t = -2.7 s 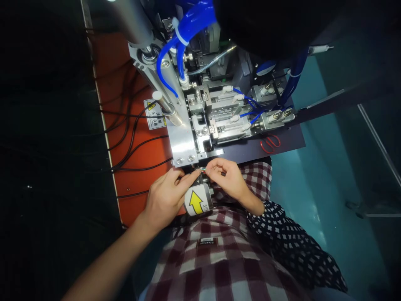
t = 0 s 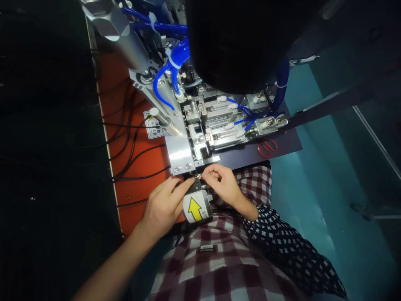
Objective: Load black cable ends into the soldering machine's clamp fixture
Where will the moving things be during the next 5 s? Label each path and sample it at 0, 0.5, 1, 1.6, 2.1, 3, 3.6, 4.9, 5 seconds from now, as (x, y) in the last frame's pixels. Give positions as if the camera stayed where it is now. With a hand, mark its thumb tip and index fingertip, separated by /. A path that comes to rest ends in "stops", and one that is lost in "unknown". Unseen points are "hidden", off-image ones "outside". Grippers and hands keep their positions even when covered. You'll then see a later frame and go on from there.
right hand: (202, 174)/(203, 177) (204, 173)/(203, 176) (202, 174)/(203, 178) (202, 175)/(203, 177) (206, 172)/(205, 172) (203, 172)/(201, 171) (201, 171)/(202, 175) (202, 182)/(203, 184) (203, 180)/(203, 182)

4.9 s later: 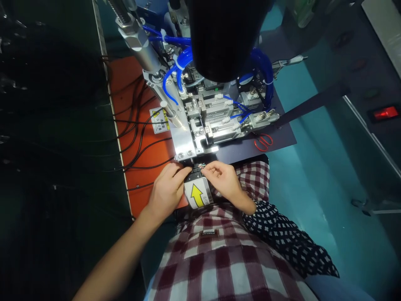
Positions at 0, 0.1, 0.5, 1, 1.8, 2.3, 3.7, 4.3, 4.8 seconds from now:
right hand: (203, 170)/(205, 174) (204, 169)/(204, 172) (206, 167)/(206, 170) (206, 166)/(207, 169) (206, 166)/(207, 169) (207, 163)/(208, 167) (205, 164)/(207, 167) (205, 162)/(204, 166) (204, 160)/(205, 165)

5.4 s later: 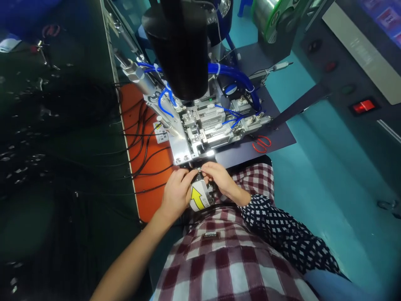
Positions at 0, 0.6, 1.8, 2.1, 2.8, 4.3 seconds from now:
thin black cable: (150, 189) (144, 192) (152, 168) stops
thin black cable: hidden hidden (178, 225) (177, 226) (175, 207) (149, 217)
left hand: (190, 180)/(197, 171) (175, 187)/(182, 175) (164, 228)/(172, 228) (157, 232)/(165, 233) (166, 213)/(170, 208) (202, 186)/(202, 186)
right hand: (201, 166)/(204, 173) (200, 166)/(203, 171) (227, 167)/(228, 171) (221, 173)/(222, 179) (212, 194)/(210, 190) (207, 182)/(208, 188)

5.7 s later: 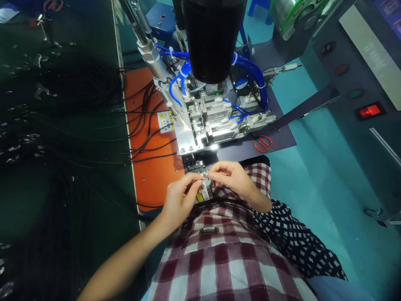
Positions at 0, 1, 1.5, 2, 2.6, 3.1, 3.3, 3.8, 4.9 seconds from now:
thin black cable: (150, 207) (148, 197) (146, 200) (150, 205) (150, 201) (149, 204) stops
left hand: (201, 182)/(205, 184) (201, 184)/(202, 195) (199, 180)/(200, 189) (204, 179)/(201, 181) (200, 177)/(201, 183) (203, 178)/(203, 184) (203, 178)/(203, 184) (203, 178)/(201, 184) (201, 177)/(199, 184)
right hand: (208, 174)/(211, 176) (207, 186)/(208, 190) (204, 184)/(205, 188) (202, 183)/(206, 188) (200, 183)/(204, 188) (205, 177)/(206, 180) (204, 178)/(206, 180) (204, 178)/(205, 179) (206, 176)/(204, 177)

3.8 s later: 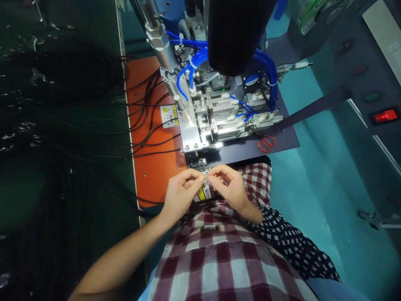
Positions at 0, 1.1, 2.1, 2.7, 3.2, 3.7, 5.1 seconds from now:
thin black cable: (150, 201) (149, 202) (149, 197) (149, 188) stops
left hand: (207, 176)/(204, 183) (205, 176)/(202, 183) (197, 173)/(199, 171) (191, 168)/(201, 161) (194, 169)/(200, 161) stops
right hand: (207, 177)/(209, 178) (210, 175)/(208, 175) (210, 163)/(212, 168) (206, 157)/(209, 162) stops

